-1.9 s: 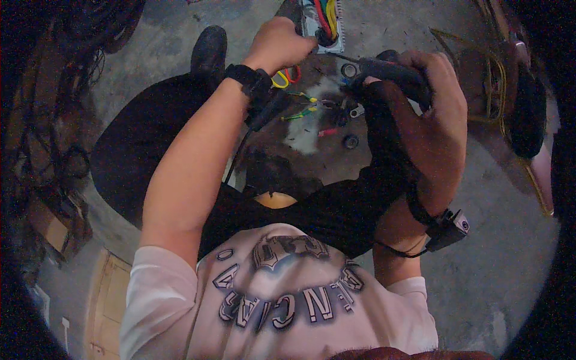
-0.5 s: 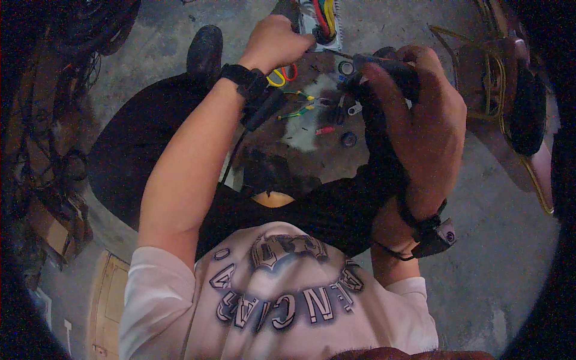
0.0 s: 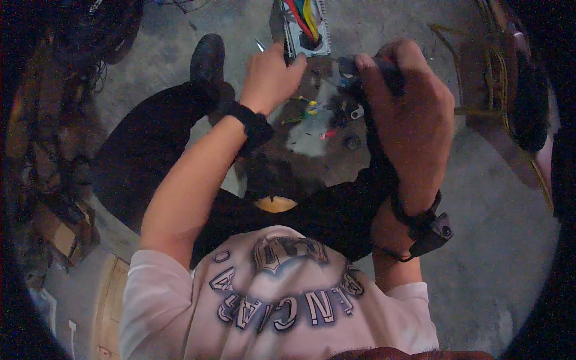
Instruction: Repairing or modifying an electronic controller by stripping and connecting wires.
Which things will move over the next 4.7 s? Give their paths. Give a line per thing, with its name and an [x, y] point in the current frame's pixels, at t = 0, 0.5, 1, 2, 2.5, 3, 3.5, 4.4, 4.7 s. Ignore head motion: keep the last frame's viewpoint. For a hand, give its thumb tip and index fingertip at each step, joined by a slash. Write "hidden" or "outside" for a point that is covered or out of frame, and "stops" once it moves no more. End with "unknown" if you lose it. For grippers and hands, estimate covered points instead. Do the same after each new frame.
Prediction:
metal controller box with colored wires: [304, 27] [304, 23] [307, 24] [310, 23] [311, 23] [310, 23] [312, 23] [318, 24] [319, 23]
screwdriver with black and red handle: [360, 67] [352, 62] [357, 65] [367, 62] [364, 60] [357, 55] [356, 55] [369, 63] [366, 63]
left hand: [303, 56]/[286, 55] [299, 56]/[287, 59] [299, 55]/[288, 57] [300, 54]/[290, 55] [301, 53]/[289, 54] [300, 52]/[288, 54] [304, 52]/[292, 56] stops
right hand: [365, 63]/[389, 66] [361, 58]/[388, 63] [369, 68]/[391, 63] [383, 69]/[400, 58] [383, 59]/[393, 52] [370, 60]/[390, 47] [368, 71]/[381, 53] [389, 76]/[399, 58] [379, 75]/[388, 55]

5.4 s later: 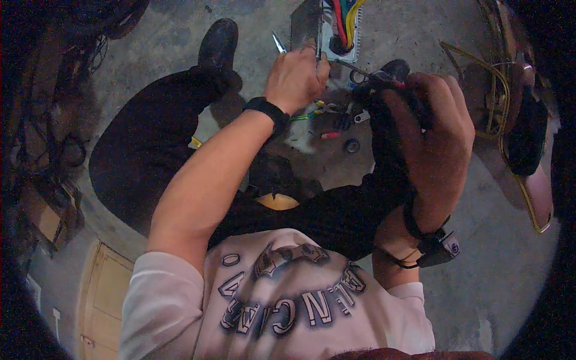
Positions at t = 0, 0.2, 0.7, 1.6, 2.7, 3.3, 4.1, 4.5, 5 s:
metal controller box with colored wires: [337, 31] [338, 30] [335, 28] [352, 23] [344, 18] [344, 14] [340, 10] [355, 14] [358, 74]
screwdriver with black and red handle: [387, 83] [398, 85] [395, 81] [412, 83] [410, 75] [404, 61] [386, 84] [352, 109] [335, 121]
left hand: [325, 59]/[312, 60] [326, 59]/[314, 57] [326, 56]/[312, 54] [343, 58]/[333, 58] [339, 51]/[323, 53] [342, 47]/[324, 48] [336, 43]/[319, 38] [352, 51]/[336, 43] [345, 108]/[328, 100]
right hand: [400, 97]/[416, 84] [411, 93]/[427, 87] [413, 90]/[425, 81] [435, 94]/[447, 91] [431, 86]/[444, 80] [420, 74]/[437, 68] [402, 86]/[408, 76] [343, 93]/[342, 89] [329, 117]/[329, 115]

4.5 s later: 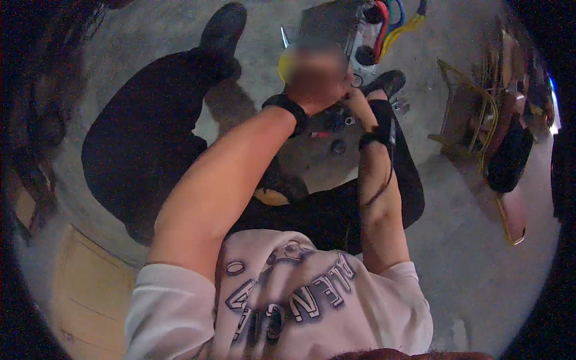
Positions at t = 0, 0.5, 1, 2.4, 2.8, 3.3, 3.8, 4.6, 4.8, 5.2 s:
metal controller box with colored wires: [356, 32] [354, 90] [338, 85] [315, 84] [327, 85] [339, 84] [346, 77] [345, 88] [344, 83] [346, 80]
screwdriver with black and red handle: [344, 114] [325, 120] [328, 93] hidden hidden hidden hidden hidden hidden hidden
left hand: [351, 68]/[336, 59] [340, 120]/[325, 111] [327, 116]/[317, 110] [304, 125]/[298, 125] [314, 129]/[306, 115] [328, 115]/[315, 96] [334, 105]/[319, 94] [323, 102]/[328, 91] [321, 86]/[313, 75] [335, 90]/[311, 86]
right hand: [336, 98]/[335, 94] [319, 117]/[320, 114] [328, 94]/[330, 92] [319, 95]/[323, 86] [324, 95]/[329, 86] [368, 83]/[368, 79] [352, 111]/[351, 104] [344, 107]/[342, 103] [341, 108]/[339, 101] [339, 111]/[340, 103]

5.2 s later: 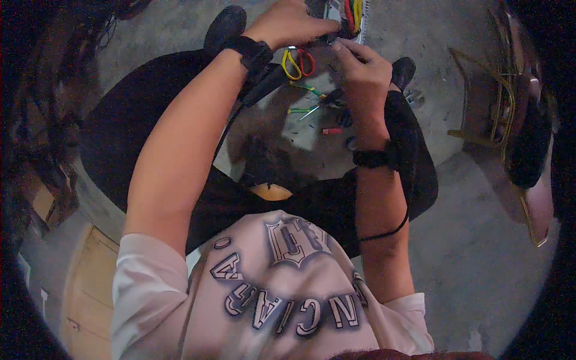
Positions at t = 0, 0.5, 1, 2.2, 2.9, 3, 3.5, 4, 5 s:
metal controller box with colored wires: [345, 20] [343, 16] [346, 14] [349, 10] [350, 2] [346, 1] [347, 12] [337, 29] [322, 48]
left hand: [331, 27]/[307, 30] [328, 27]/[306, 28] [334, 27]/[313, 27] [337, 32]/[315, 34] [350, 31]/[327, 29] [345, 29]/[325, 28] [338, 35]/[318, 32] [325, 43]/[304, 43] [307, 60]/[299, 65]
right hand: [337, 45]/[339, 42] [334, 45]/[338, 41] [338, 48]/[343, 45] [337, 52]/[343, 47] [339, 48]/[347, 43] [337, 48]/[343, 42] [336, 54]/[340, 46] [327, 66]/[328, 58] [314, 85]/[316, 80]

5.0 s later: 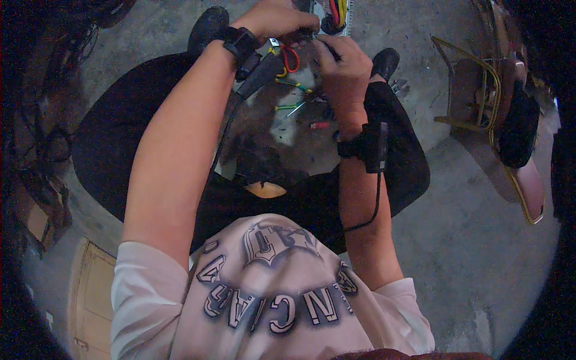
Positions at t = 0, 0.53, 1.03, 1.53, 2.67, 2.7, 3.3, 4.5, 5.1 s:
metal controller box with colored wires: [329, 16] [327, 15] [328, 15] [326, 15] [267, 34] [268, 34] [258, 19] [265, 7] [269, 8]
screwdriver with black and red handle: hidden hidden hidden hidden hidden hidden [311, 81] [334, 12] [325, 14]
left hand: [313, 24]/[303, 31] [305, 28]/[299, 31] [312, 23]/[302, 30] [305, 25]/[302, 31] [245, 23]/[248, 27] [242, 24]/[247, 28] [240, 37]/[242, 43] [252, 27]/[246, 37] [256, 30]/[247, 39]
right hand: [319, 44]/[322, 41] [318, 42]/[321, 39] [319, 45]/[319, 40] [317, 46]/[318, 41] [327, 107]/[333, 110] [328, 104]/[333, 108] [301, 77]/[321, 71] outside outside

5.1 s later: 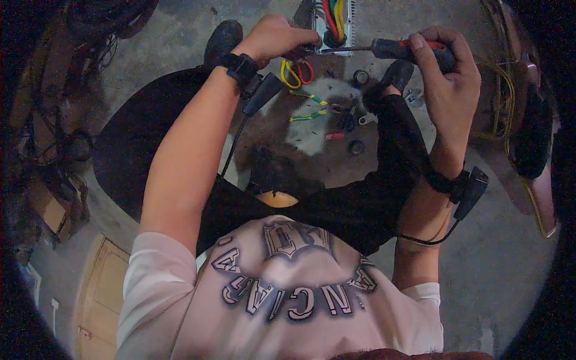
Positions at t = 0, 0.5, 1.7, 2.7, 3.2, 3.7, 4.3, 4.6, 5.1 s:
metal controller box with colored wires: [332, 26] [335, 27] [341, 30] [344, 28] [350, 29] [347, 29] [349, 31] [347, 32] [347, 38]
screwdriver with black and red handle: [392, 49] [392, 48] [392, 59] [381, 84] [384, 93] [388, 98] [384, 97] stops
left hand: [319, 43]/[307, 48] [320, 45]/[309, 48] [317, 46]/[312, 48] [340, 55]/[317, 50] [343, 56]/[321, 49] [346, 56]/[325, 51] [349, 56]/[330, 53] [349, 51]/[333, 47] [352, 37]/[343, 17]
right hand: [417, 39]/[422, 38] [417, 40]/[422, 35] [412, 70]/[422, 50] [401, 102]/[407, 78] [400, 112]/[404, 88] [403, 117]/[403, 93] [395, 116]/[389, 97] [391, 115]/[383, 97] [391, 115]/[386, 100]

